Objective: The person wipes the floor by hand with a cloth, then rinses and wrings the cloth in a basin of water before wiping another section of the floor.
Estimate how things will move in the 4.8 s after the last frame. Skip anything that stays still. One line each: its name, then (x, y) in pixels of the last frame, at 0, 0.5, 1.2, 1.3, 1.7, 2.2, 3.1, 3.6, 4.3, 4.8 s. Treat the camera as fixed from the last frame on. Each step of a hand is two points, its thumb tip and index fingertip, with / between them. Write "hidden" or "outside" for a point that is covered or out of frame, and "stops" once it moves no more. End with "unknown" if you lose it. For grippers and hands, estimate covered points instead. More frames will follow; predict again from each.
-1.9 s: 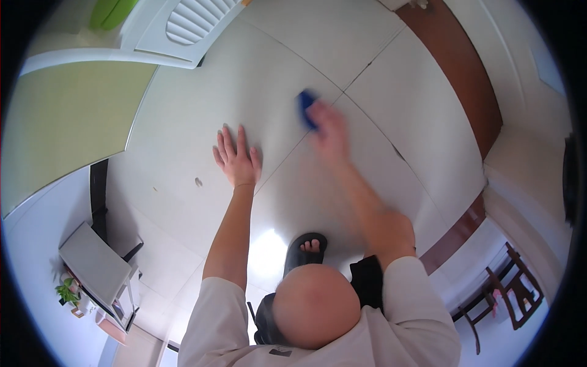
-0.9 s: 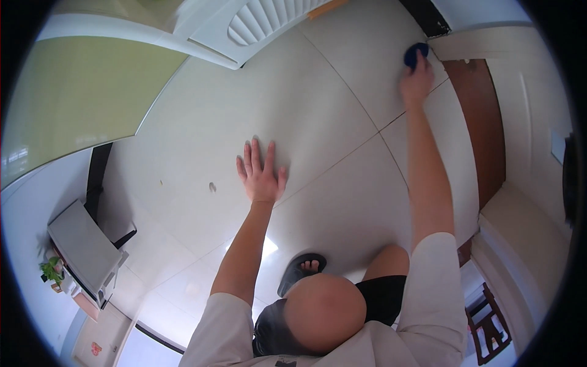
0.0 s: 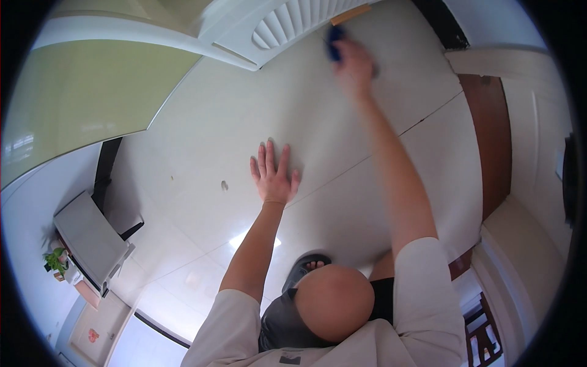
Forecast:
blue cleaning cloth: (341, 48) (301, 74) (316, 105) (283, 133) (450, 154) (342, 172) (430, 214) (424, 216) (386, 282) (386, 284)
left hand: (296, 169)/(285, 146) (298, 169)/(288, 145) (294, 165)/(285, 142) (287, 169)/(279, 146) (293, 166)/(284, 142) (284, 162)/(275, 138) (283, 157)/(270, 133) (285, 149)/(269, 118) (308, 248)/(332, 234) (281, 242)/(281, 227)
right hand: (336, 57)/(337, 44) (296, 83)/(293, 75) (312, 119)/(305, 104) (288, 142)/(276, 127) (439, 161)/(452, 149) (337, 189)/(342, 172) (421, 210)/(437, 205) (414, 217)/(427, 211) (376, 282)/(390, 283) (378, 283)/(391, 285)

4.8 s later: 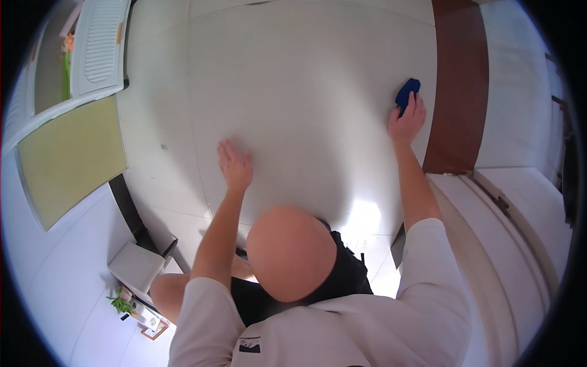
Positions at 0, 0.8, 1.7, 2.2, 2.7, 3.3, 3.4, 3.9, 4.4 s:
blue cleaning cloth: (407, 96) (396, 176) (402, 170) (385, 181) (351, 107) (354, 93) (305, 93) (402, 189) (313, 151)
left hand: (247, 153)/(226, 138) (221, 147)/(205, 134) (223, 147)/(209, 134) stops
right hand: (399, 106)/(412, 92) (387, 186)/(400, 172) (394, 175)/(407, 162) (373, 184)/(392, 172) (343, 116)/(346, 96) (340, 101)/(347, 85) (293, 107)/(292, 87) (397, 191)/(411, 180) (297, 162)/(310, 144)

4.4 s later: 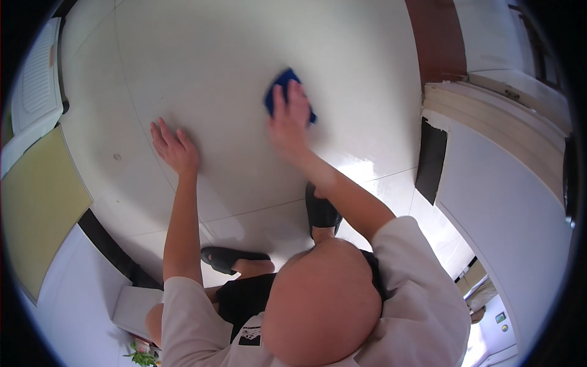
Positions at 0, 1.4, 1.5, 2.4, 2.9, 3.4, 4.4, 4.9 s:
blue cleaning cloth: (286, 95) (324, 89) (379, 112) (262, 37) (324, 11) (170, 122) (166, 78) outside
left hand: (180, 128)/(159, 118) (178, 132)/(157, 121) (179, 130)/(159, 119) (157, 183)/(141, 162) (176, 159)/(154, 150) (173, 164)/(152, 153) stops
right hand: (271, 116)/(280, 86) (331, 106)/(331, 77) (381, 124)/(386, 101) (264, 45)/(259, 20) (318, 16)/outside (176, 135)/(162, 124) (179, 91)/(163, 83) outside

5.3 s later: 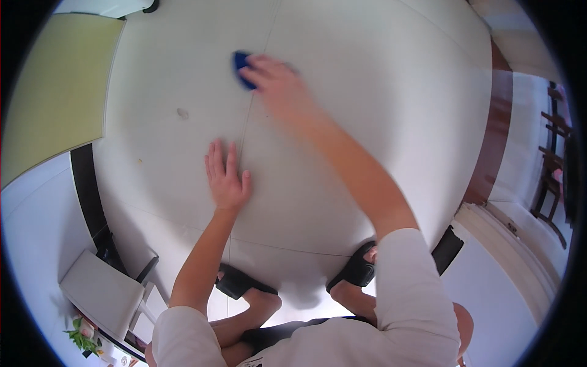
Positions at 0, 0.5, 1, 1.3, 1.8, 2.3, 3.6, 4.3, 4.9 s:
blue cleaning cloth: (253, 71) (389, 33) (271, 35) (433, 80) (243, 118) (426, 189) (255, 180) (324, 185) (341, 124)
left hand: (247, 168)/(231, 143) (257, 169)/(241, 142) (250, 174)/(232, 146) (259, 171)/(241, 142) (256, 168)/(236, 139) (248, 171)/(236, 140) (189, 191)/(169, 174) (188, 194)/(168, 177) (128, 187)/(113, 189)
right hand: (254, 91)/(245, 73) (380, 29)/(387, 20) (272, 52)/(270, 33) (430, 77)/(438, 68) (242, 139)/(235, 120) (422, 187)/(432, 181) (245, 194)/(245, 178) (312, 194)/(323, 180) (338, 128)/(352, 112)

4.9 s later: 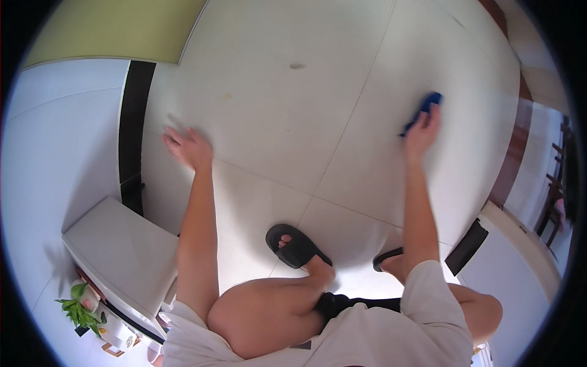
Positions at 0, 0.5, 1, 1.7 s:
blue cleaning cloth: (425, 110) (287, 73) (447, 101) (301, 48)
left hand: (187, 129)/(166, 129) (205, 125)/(187, 120) (209, 129)/(189, 120) (204, 132)/(187, 122)
right hand: (423, 112)/(434, 103) (288, 93)/(280, 77) (447, 98)/(458, 93) (302, 64)/(296, 49)

